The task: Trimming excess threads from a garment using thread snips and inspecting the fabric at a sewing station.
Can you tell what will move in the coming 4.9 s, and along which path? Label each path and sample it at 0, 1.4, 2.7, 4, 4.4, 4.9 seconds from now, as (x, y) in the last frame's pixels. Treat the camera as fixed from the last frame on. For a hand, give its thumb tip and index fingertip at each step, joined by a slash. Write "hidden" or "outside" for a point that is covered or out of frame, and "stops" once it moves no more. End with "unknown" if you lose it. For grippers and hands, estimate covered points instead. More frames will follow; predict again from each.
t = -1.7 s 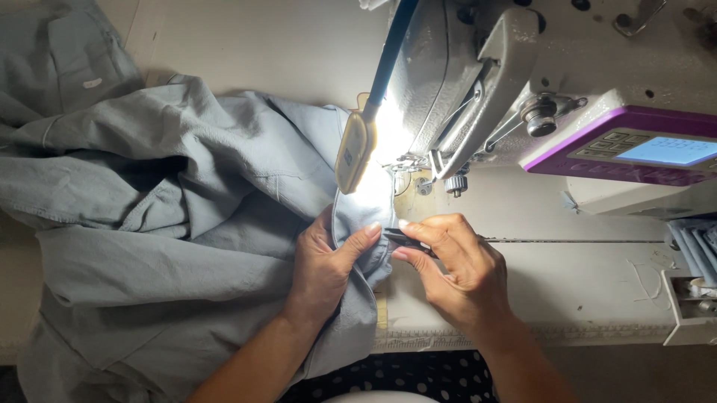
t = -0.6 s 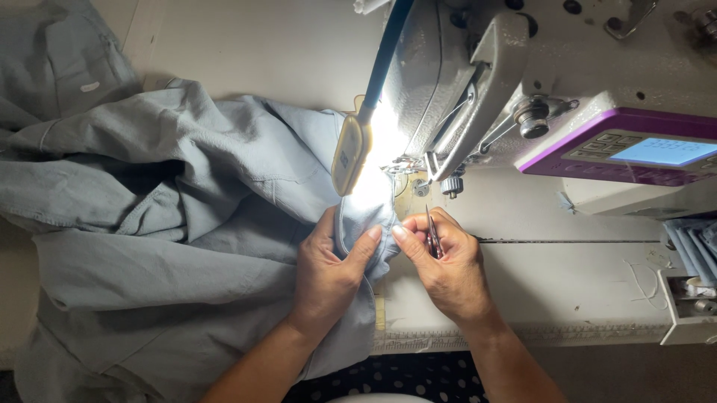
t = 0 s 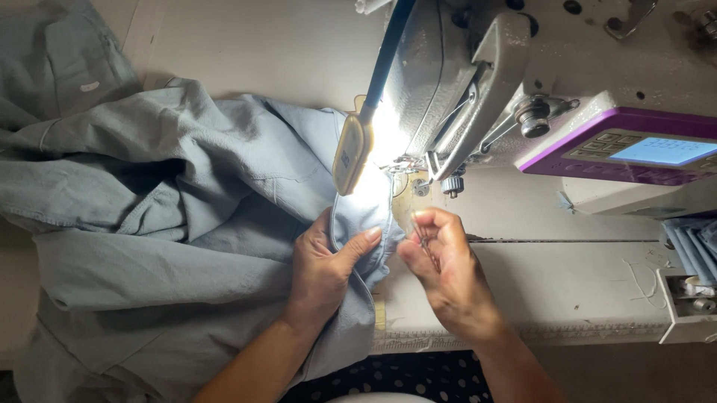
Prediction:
red-handled thread snips: (428, 250) (421, 285) (418, 254) (438, 240) (435, 236) (431, 240)
left hand: (377, 232)/(369, 219) (378, 234)/(370, 223) (376, 230)/(368, 232) (392, 236)/(370, 221) (381, 229)/(366, 221) (383, 236)/(367, 229)
right hand: (407, 246)/(411, 220) (412, 253)/(396, 258) (395, 250)/(409, 240) (402, 230)/(403, 238) (403, 222)/(399, 235) (400, 224)/(402, 235)

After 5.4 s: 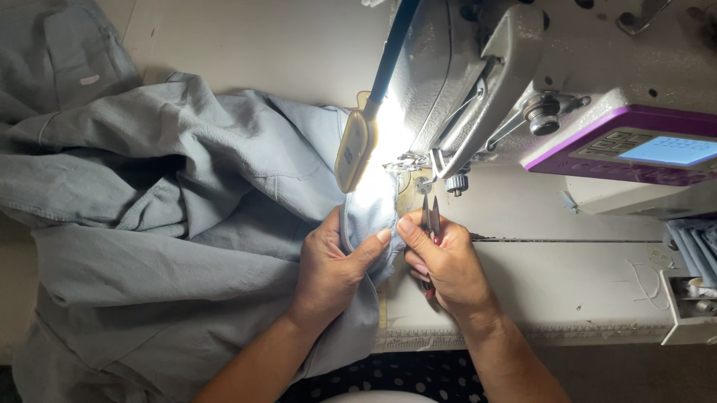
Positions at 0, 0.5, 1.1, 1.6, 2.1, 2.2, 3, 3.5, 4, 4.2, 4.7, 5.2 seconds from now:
red-handled thread snips: (431, 244) (437, 241) (432, 239) (432, 236) (421, 252) (421, 252) (419, 250) (428, 250) (432, 243) (434, 258) (416, 258) (425, 266)
right hand: (402, 218)/(400, 232) (401, 222)/(402, 237) (400, 221)/(398, 235) (402, 224)/(400, 235) (409, 247)/(418, 227) (408, 247)/(417, 227) (406, 242)/(414, 224) (396, 250)/(405, 223) (411, 246)/(417, 218) (402, 258)/(418, 225) (408, 250)/(405, 233) (408, 245)/(404, 233)

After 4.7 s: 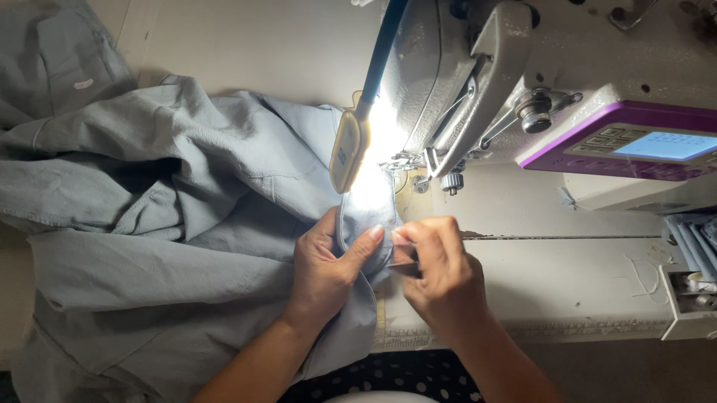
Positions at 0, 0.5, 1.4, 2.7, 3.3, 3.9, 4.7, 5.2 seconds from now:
red-handled thread snips: (412, 260) (422, 268) (443, 263) (437, 239) (428, 256) (429, 255) (447, 241) (433, 237)
left hand: (378, 230)/(366, 238) (379, 231)/(367, 239) (376, 230)/(375, 226) (385, 232)/(370, 223) (383, 235)/(368, 231) stops
right hand: (404, 252)/(402, 235) (404, 247)/(400, 234) (417, 248)/(420, 238) (407, 223)/(407, 233) (392, 243)/(396, 226) (394, 242)/(395, 224) (430, 223)/(435, 227) (398, 237)/(405, 234)

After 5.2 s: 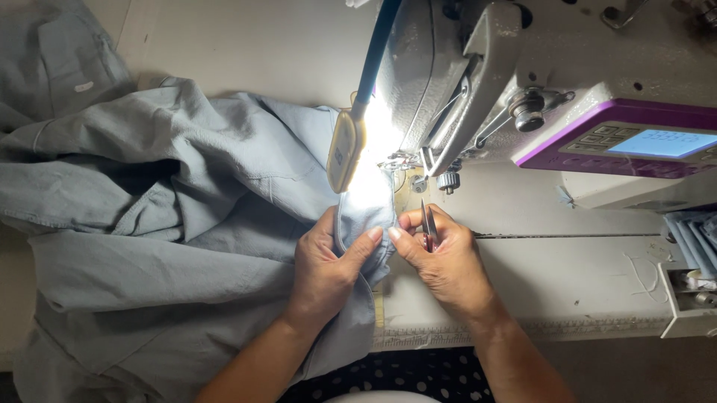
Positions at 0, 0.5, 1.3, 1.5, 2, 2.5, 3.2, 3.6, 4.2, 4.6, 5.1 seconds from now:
red-handled thread snips: (430, 235) (435, 237) (420, 251) (420, 252) (414, 250) (415, 249) (411, 246) (436, 246) (443, 244) (445, 231) (436, 236)
right hand: (396, 235)/(402, 232) (395, 233)/(401, 230) (405, 245)/(416, 224) (406, 245)/(416, 225) (401, 244)/(412, 225) (401, 243)/(411, 224) (400, 241)/(411, 224) (399, 249)/(414, 229) (407, 230)/(413, 231) (414, 217)/(420, 221) (402, 225)/(404, 230)

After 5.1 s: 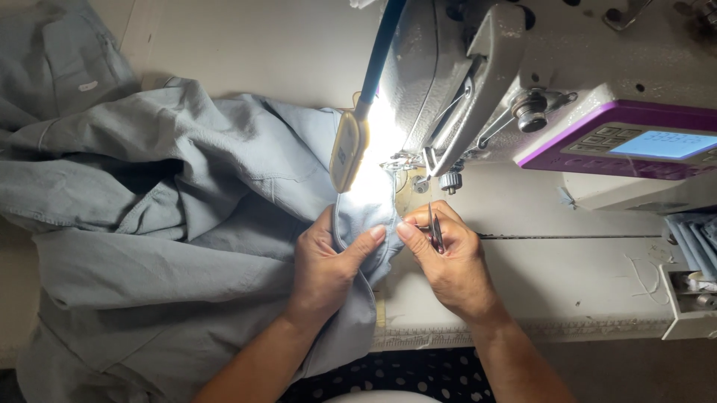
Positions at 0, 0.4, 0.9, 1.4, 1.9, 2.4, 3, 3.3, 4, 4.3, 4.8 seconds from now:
light blue-grey shirt: (202, 221) (200, 220) (153, 216) (210, 232) (220, 230) (214, 228) (210, 215) (211, 215) (209, 216) (214, 208) (213, 198)
red-handled thread snips: (437, 236) (428, 231) (474, 218) (518, 196) stops
left hand: (383, 231)/(366, 223) (382, 225)/(360, 215) (295, 199)/(281, 181) (410, 261)/(415, 272) (423, 297)/(422, 263) (401, 346)/(414, 262) (404, 330)/(399, 254) (399, 332)/(402, 263) (402, 336)/(400, 262) (402, 300)/(400, 228) (399, 272)/(395, 206)
right hand: (403, 225)/(406, 231) (394, 223)/(392, 229) (443, 238)/(467, 189) (414, 235)/(412, 218) (434, 246)/(425, 224) (439, 268)/(403, 244) (420, 240)/(388, 225) (397, 240)/(391, 198) (394, 235)/(377, 199) (403, 208)/(410, 173) (425, 197)/(408, 177)

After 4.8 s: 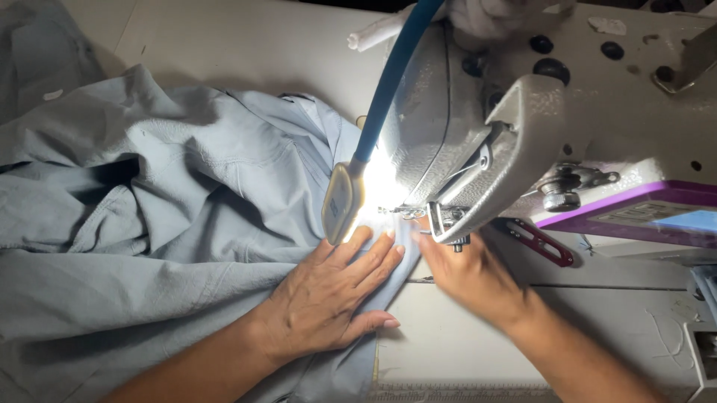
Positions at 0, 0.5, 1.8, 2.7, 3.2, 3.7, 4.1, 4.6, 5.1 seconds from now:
light blue-grey shirt: (199, 233) (199, 235) (195, 251) (199, 251) (199, 250) (200, 252) (190, 246) stops
left hand: (397, 323)/(396, 249) (397, 335)/(393, 265) (389, 331)/(376, 273) (376, 287)/(373, 236) (393, 344)/(375, 254) (385, 241)/(367, 214) (359, 214)/(352, 207) (386, 227)/(365, 194) (377, 229)/(364, 199)
right hand: (429, 238)/(411, 215) (399, 285)/(388, 238) (405, 286)/(390, 254) (403, 289)/(392, 253) (404, 287)/(393, 246) (412, 234)/(409, 224) (403, 223)/(412, 213) (378, 222)/(399, 208) (367, 222)/(393, 210)

